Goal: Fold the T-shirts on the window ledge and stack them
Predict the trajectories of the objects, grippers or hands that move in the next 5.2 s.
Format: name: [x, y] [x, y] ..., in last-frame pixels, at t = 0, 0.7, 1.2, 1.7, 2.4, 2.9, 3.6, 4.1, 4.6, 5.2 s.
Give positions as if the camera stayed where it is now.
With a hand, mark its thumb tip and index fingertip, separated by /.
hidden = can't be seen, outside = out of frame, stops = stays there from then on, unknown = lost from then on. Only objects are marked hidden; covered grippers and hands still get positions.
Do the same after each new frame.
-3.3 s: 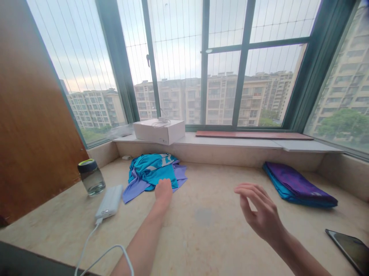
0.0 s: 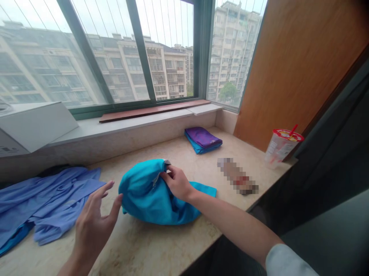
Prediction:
turquoise T-shirt with white lettering: [157, 195] [146, 214] [143, 223] [123, 240] outside outside [139, 218] [146, 211] [140, 229] outside
left hand: [121, 197]/[113, 182] [117, 207]/[128, 198] [93, 208]/[117, 202] [92, 212]/[80, 189] [132, 227]/[124, 197] [55, 256]/[76, 227] [112, 249]/[113, 223] [100, 255]/[101, 238] [63, 267]/outside unknown
right hand: [160, 173]/[157, 176] [154, 200]/[142, 199] [154, 199]/[151, 200] [151, 169]/[151, 177] [138, 210]/[132, 208] [187, 154]/[183, 164] [166, 211]/[161, 199] outside [168, 242]/[162, 239] [184, 214]/[184, 209]

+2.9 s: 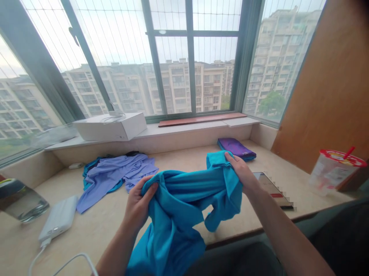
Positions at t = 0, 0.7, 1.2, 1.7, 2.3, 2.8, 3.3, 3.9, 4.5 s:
turquoise T-shirt with white lettering: [182, 211] [182, 193] [186, 191] [185, 197] [173, 201] [177, 226] [171, 177] [166, 182] [176, 191]
left hand: [159, 183]/[160, 178] [167, 205]/[167, 190] [159, 206]/[159, 198] [149, 199]/[144, 207] [52, 225]/[75, 218] unknown
right hand: [224, 153]/[219, 160] [202, 194]/[198, 186] [182, 253]/[174, 220] [201, 214]/[197, 212] [218, 192]/[216, 194] [263, 261]/[249, 245] [199, 148]/[199, 144] [209, 189]/[209, 193] [166, 257]/[158, 255]

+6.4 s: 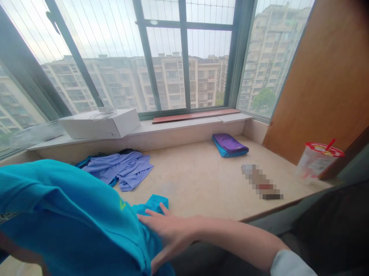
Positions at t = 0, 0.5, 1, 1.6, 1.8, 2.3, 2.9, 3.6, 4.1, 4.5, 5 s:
turquoise T-shirt with white lettering: [75, 222] [89, 232] [170, 204] [176, 211] [179, 210] [181, 206] [187, 204] [184, 205] stops
right hand: outside/[132, 221] [158, 226]/[171, 236] unknown

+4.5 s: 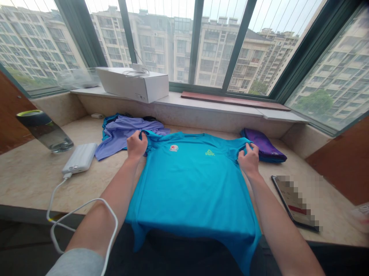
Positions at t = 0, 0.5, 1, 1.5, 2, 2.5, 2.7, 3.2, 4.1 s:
turquoise T-shirt with white lettering: [193, 188] [193, 188] [194, 189] [191, 189] [189, 190] [184, 184] [185, 182] [184, 182] [180, 182]
left hand: [144, 133]/[146, 137] [163, 136]/[165, 141] [173, 154]/[173, 148] [172, 153]/[173, 146] [168, 151]/[170, 143] [162, 141]/[168, 141] [165, 139]/[168, 141] [173, 136]/[173, 137] [170, 136]/[169, 128]
right hand: [242, 150]/[245, 143] [216, 160]/[215, 152] [207, 154]/[208, 146] [203, 139]/[202, 143] [197, 150]/[199, 146] [182, 160]/[179, 154] [182, 161]/[177, 154] [182, 161]/[178, 154] [190, 142]/[188, 141]

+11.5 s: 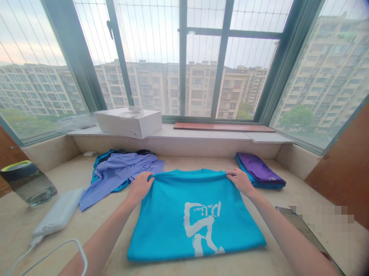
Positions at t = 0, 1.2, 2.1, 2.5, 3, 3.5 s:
turquoise T-shirt with white lettering: [195, 215] [193, 228] [201, 235] [204, 235] [199, 246] [201, 215]
left hand: [153, 177]/[154, 176] [168, 246]/[172, 223] outside/[181, 258] outside/[188, 261] outside/[160, 259] [179, 187]/[183, 182]
right hand: [227, 175]/[224, 175] outside/[188, 275] [235, 266]/[225, 266] [241, 268]/[230, 258] outside [227, 191]/[227, 192]

